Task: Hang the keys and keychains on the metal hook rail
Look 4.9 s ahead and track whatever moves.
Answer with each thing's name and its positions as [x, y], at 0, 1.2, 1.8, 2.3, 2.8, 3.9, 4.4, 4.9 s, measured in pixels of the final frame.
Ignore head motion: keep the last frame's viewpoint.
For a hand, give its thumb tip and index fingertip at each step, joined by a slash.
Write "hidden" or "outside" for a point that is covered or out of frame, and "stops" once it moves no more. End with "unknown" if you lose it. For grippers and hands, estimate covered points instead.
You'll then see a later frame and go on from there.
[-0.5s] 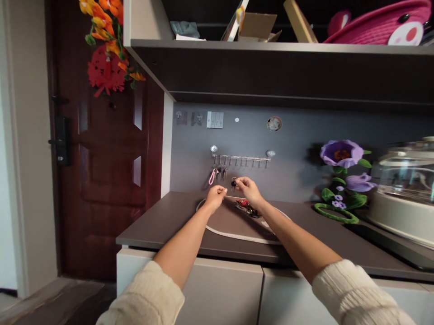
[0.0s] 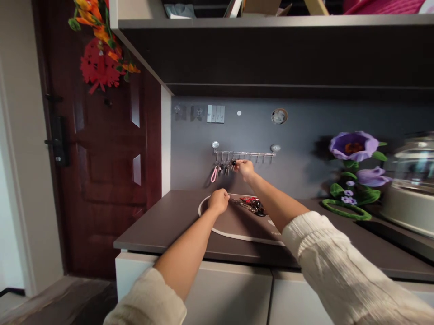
left hand: [228, 196]/[228, 198] [226, 199]/[227, 201] [228, 202]/[229, 201] [231, 203]/[233, 200] [232, 203]/[232, 204] [233, 194]/[234, 196] [237, 189]/[237, 191] [241, 184]/[239, 184]
right hand: [236, 162]/[235, 163] [240, 171]/[240, 170] [246, 184]/[245, 186] [247, 195]/[244, 196] [245, 196]/[242, 198] [243, 197]/[241, 198] [242, 193]/[240, 195] [244, 187]/[243, 189]

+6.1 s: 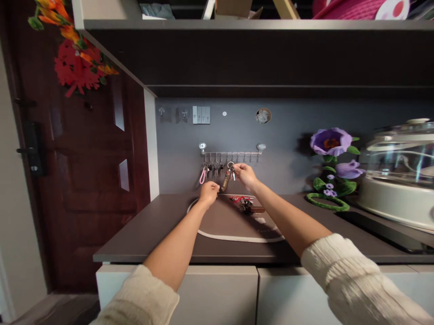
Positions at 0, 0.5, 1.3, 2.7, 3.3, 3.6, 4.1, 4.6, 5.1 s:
key with red lanyard: [241, 200] [241, 200] [241, 200] [241, 200] [241, 200] [241, 200] [243, 196] [243, 190] [241, 186]
left hand: [218, 186]/[219, 188] [218, 188]/[219, 191] [218, 190]/[219, 192] [219, 194]/[220, 195] [220, 195]/[220, 196] [220, 195]/[220, 196] [222, 195]/[223, 196] [227, 194]/[228, 193] [229, 191]/[230, 190]
right hand: [232, 165]/[233, 167] [230, 159]/[229, 160] [229, 163]/[229, 165] [236, 189]/[234, 190] [242, 197]/[238, 198] [241, 197]/[241, 199] [242, 190]/[239, 192] [239, 183]/[237, 185] [234, 175]/[236, 178]

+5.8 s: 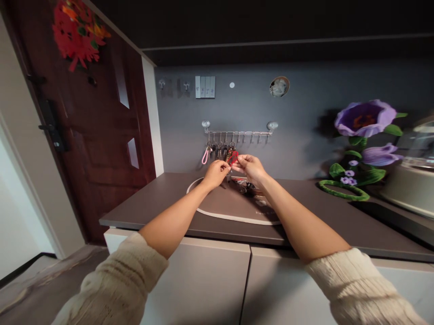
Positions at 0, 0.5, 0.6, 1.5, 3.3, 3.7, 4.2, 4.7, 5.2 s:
key with red lanyard: [233, 162] [228, 168] [226, 169] [230, 168] [240, 154] stops
left hand: [229, 168]/[229, 169] [222, 162]/[224, 164] [222, 161]/[224, 163] [221, 158]/[222, 160] [221, 168]/[223, 171] [222, 169]/[223, 171] [225, 173]/[226, 174] [229, 178]/[230, 178] [230, 180]/[232, 179]
right hand: [238, 157]/[238, 159] [233, 166]/[233, 166] [231, 166]/[231, 167] [228, 163]/[228, 165] [240, 148]/[239, 148] [241, 150]/[240, 152] [240, 155]/[240, 156] [241, 162]/[241, 159] [242, 163]/[243, 159]

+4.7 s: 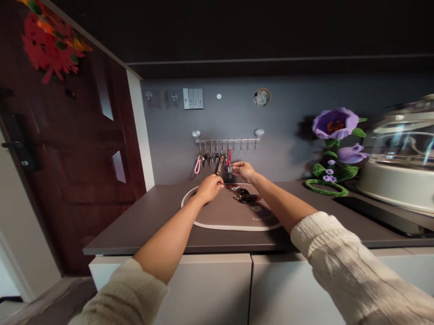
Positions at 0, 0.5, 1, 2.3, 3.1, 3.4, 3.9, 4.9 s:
right hand: [232, 168]/[233, 166] [234, 170]/[234, 166] [235, 175]/[237, 172] [241, 188]/[241, 188] [251, 199]/[242, 199] [251, 201]/[243, 200] [251, 201]/[245, 203] [246, 199]/[244, 200]

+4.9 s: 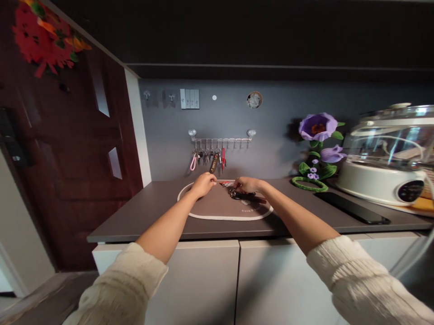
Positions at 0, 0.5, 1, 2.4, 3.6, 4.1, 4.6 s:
key ring with dark keys: [233, 191] [233, 188] [229, 185] [219, 176] [229, 176] [238, 165] [242, 159]
left hand: [215, 183]/[217, 182] [216, 183]/[218, 182] [222, 181]/[222, 182] [218, 169]/[217, 170] [226, 169]/[224, 169] [228, 167]/[228, 167] [226, 183]/[226, 184]
right hand: [238, 194]/[235, 195] [235, 187]/[232, 185] [229, 178]/[229, 176] [222, 183]/[223, 179] [229, 167]/[230, 169] [237, 157]/[238, 160] [242, 152]/[243, 154]

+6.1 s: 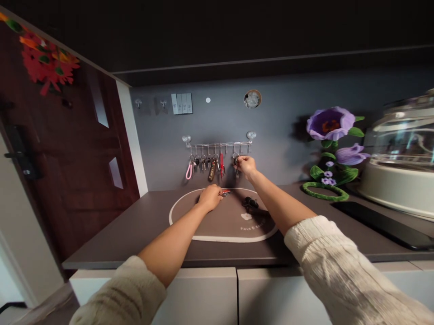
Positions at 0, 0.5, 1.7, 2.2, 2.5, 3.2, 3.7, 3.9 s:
small silver key on ring: [223, 194] [224, 195] [225, 188] [227, 182] [230, 176] [228, 160] [228, 163] [228, 164]
left hand: [222, 197]/[222, 196] [222, 197]/[223, 197] [221, 181]/[223, 183] [223, 179]/[224, 180] [221, 180]/[222, 181] [217, 180]/[218, 183] stops
right hand: [237, 159]/[238, 160] [243, 173]/[243, 169] [228, 184]/[228, 184] [229, 180]/[231, 181] [230, 171]/[233, 174] [230, 155]/[229, 153] [229, 157]/[228, 156] [228, 158]/[229, 158]

